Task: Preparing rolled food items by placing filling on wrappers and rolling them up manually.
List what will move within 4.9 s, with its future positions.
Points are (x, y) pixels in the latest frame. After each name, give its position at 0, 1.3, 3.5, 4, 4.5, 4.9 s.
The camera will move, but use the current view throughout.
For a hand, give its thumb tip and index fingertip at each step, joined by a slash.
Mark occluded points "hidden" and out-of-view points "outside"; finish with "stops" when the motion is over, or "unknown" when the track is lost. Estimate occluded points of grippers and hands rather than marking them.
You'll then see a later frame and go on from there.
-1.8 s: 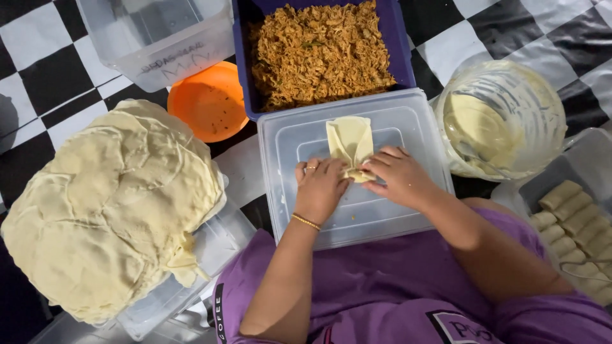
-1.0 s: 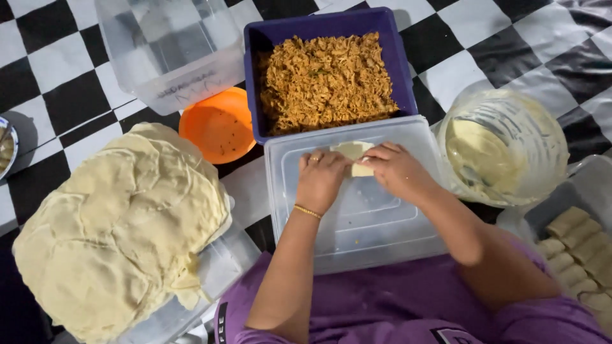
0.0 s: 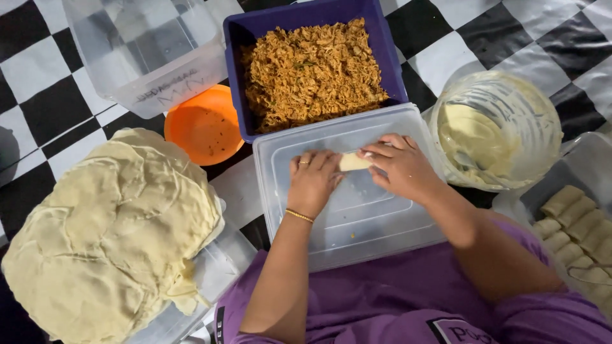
pale round pastry wrapper: (353, 161) (454, 282) hidden hidden hidden hidden
pale round pastry wrapper: hidden hidden (80, 301) (72, 317) (292, 329) (383, 343)
left hand: (342, 177)/(341, 158) outside/(476, 286) (47, 299)/(37, 305) (34, 319)/(37, 322) (249, 331)/(251, 315) outside/(351, 338)
right hand: (369, 168)/(365, 158) (458, 283)/(433, 272) unknown

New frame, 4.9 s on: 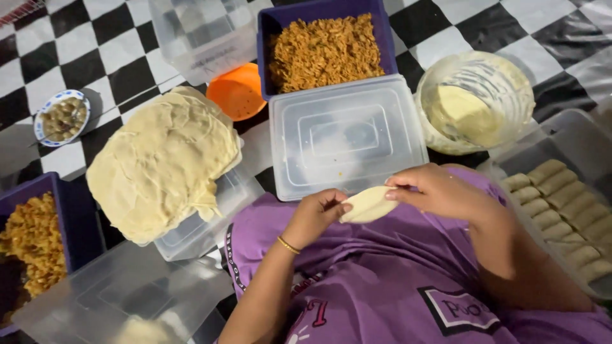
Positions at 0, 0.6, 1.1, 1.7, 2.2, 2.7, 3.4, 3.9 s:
pale round pastry wrapper: (369, 204) (358, 126) (365, 135) (386, 136) stops
portion of orange shredded filling: hidden hidden hidden hidden (374, 15) (374, 34) (390, 25) (402, 7)
left hand: (347, 210)/(346, 207) (336, 128)/(336, 132) (352, 186)/(347, 165) (343, 106)/(340, 88) (348, 100)/(348, 92) (344, 102)/(346, 95) stops
right hand: (392, 197)/(395, 200) (379, 126)/(381, 125) (388, 172)/(387, 165) (378, 34)/(381, 26) (371, 24)/(373, 8) (374, 36)/(375, 27) (386, 27)/(393, 14) (402, 10)/outside

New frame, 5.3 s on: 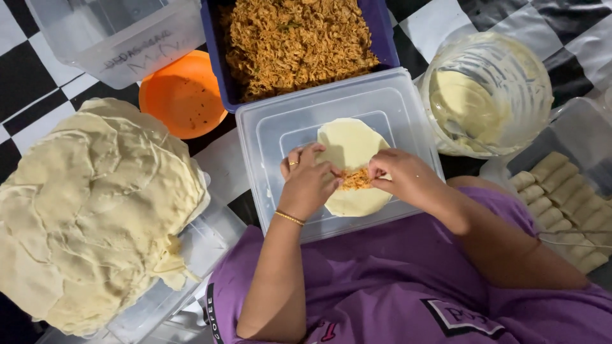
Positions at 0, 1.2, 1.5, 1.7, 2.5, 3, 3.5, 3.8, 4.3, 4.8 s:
metal spoon: (463, 134) (463, 134) (463, 134) (465, 135) (465, 142) (432, 146) (478, 111) (473, 147) (432, 147) (472, 107)
left hand: (340, 182)/(336, 174) (338, 179)/(329, 170) (330, 168)/(325, 160) (328, 160)/(324, 153) (324, 156)/(320, 147) (325, 155)/(321, 148) (327, 164)/(321, 159) (325, 165)/(319, 161) (325, 173)/(318, 169) (330, 209)/(324, 204)
right hand: (372, 186)/(376, 177) (389, 169)/(383, 175) (413, 153)/(404, 149) (478, 131)/(487, 134) (478, 149)/(471, 144) (454, 165)/(456, 157) (499, 127)/(500, 125) (481, 149)/(482, 147) (449, 171)/(447, 162) (488, 127)/(484, 118)

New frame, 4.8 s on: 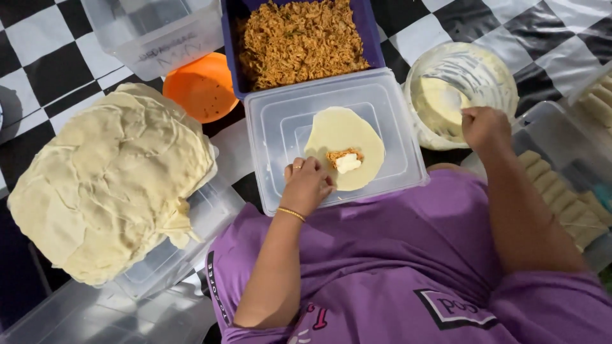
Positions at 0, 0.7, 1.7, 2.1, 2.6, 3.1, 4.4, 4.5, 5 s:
pale round pastry wrapper: (344, 148) (349, 142) (351, 143) (353, 144) (355, 143) (353, 137) (347, 137) (347, 135) (343, 124)
metal spoon: (455, 102) (448, 130) stops
left hand: (332, 188)/(327, 184) (331, 159)/(329, 155) (323, 182)/(321, 179) (345, 179)/(345, 173) (369, 193)/(365, 163) (380, 190)/(367, 156) (346, 167)/(345, 156) (348, 160)/(342, 153) (338, 143)/(331, 133)
right hand: (470, 119)/(466, 112) (352, 171)/(352, 164) (352, 176)/(346, 169) (389, 173)/(386, 154) (389, 167)/(388, 163) (379, 161)/(378, 158) (362, 164)/(363, 148) (363, 155)/(361, 145) (359, 137)/(362, 129)

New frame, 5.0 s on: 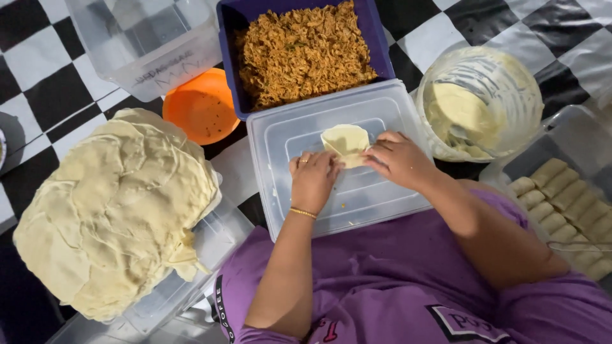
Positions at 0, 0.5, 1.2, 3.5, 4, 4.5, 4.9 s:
pale round pastry wrapper: (347, 147) (347, 138) (347, 117) hidden hidden hidden hidden
pale round pastry wrapper: hidden hidden hidden hidden (72, 203) (32, 261) (226, 297)
left hand: (342, 168)/(335, 157) (338, 159)/(336, 145) (333, 130)/(330, 114) (61, 232)/(47, 226) (51, 209)/(50, 211) (0, 286)/(4, 279) (207, 271)/(195, 254)
right hand: (365, 162)/(368, 153) (364, 152)/(364, 141) (359, 124)/(354, 108) unknown

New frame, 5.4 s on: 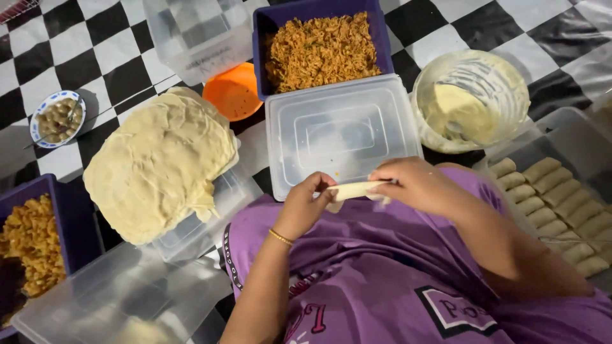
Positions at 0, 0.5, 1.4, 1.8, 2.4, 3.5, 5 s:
pale round pastry wrapper: (356, 192) (357, 151) (363, 122) stops
portion of orange shredded filling: hidden hidden hidden (388, 50) (366, 106) (369, 140) (372, 142)
left hand: (334, 193)/(334, 188) (331, 137)/(333, 138) (310, 103)/(304, 95) (307, 105)/(309, 100) (325, 113)/(324, 105) (365, 149)/(362, 138) (359, 150)/(355, 146)
right hand: (376, 193)/(371, 189) (377, 129)/(377, 132) (412, 88)/(411, 83) (385, 57)/(384, 42) (372, 109)/(368, 106) (376, 147)/(375, 135) (389, 139)/(383, 139)

